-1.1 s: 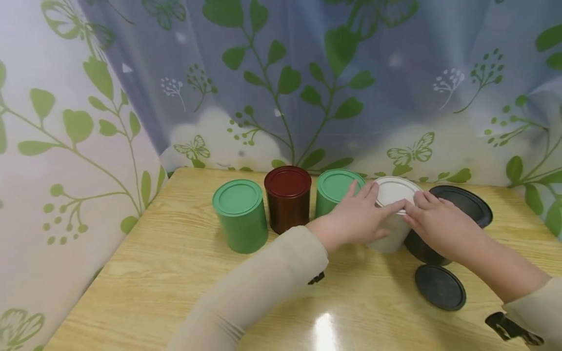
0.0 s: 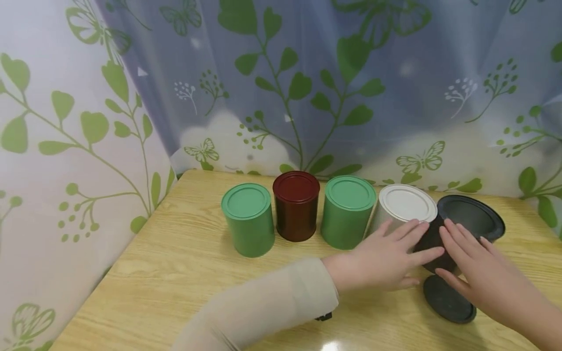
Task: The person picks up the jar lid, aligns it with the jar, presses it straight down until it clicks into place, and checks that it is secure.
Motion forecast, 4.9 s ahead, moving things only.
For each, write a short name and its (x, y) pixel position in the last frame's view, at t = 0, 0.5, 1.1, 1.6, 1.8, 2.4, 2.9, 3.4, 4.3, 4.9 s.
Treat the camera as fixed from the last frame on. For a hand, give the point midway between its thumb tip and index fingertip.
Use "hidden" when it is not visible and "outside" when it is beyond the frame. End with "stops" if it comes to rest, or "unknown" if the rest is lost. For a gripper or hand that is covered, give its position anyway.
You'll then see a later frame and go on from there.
black round jar lid: (450, 298) (450, 298) (449, 299) (446, 298) (449, 289) (477, 234) (472, 220) (467, 215) stops
left hand: (423, 264) (431, 295) (431, 301) (432, 299) (438, 296) (465, 246) (464, 232) (459, 232) (463, 231) (457, 231)
right hand: (429, 247) (442, 287) (438, 296) (435, 294) (442, 285) (468, 233) (467, 225) (465, 216) (462, 216) (459, 214)

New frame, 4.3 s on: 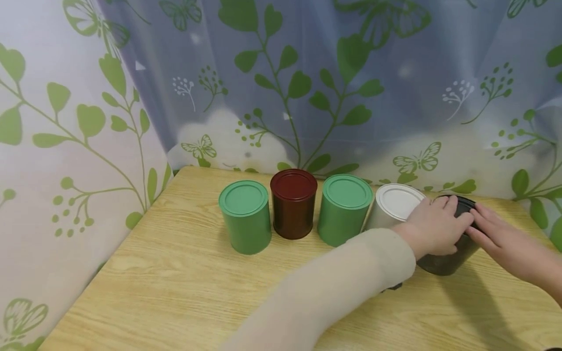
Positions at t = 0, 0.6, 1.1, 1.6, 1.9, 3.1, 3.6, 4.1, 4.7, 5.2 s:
left hand: (457, 231) (452, 231) (451, 232) (450, 233) (446, 229) (445, 243) (444, 243) (439, 237) (444, 233) (442, 224)

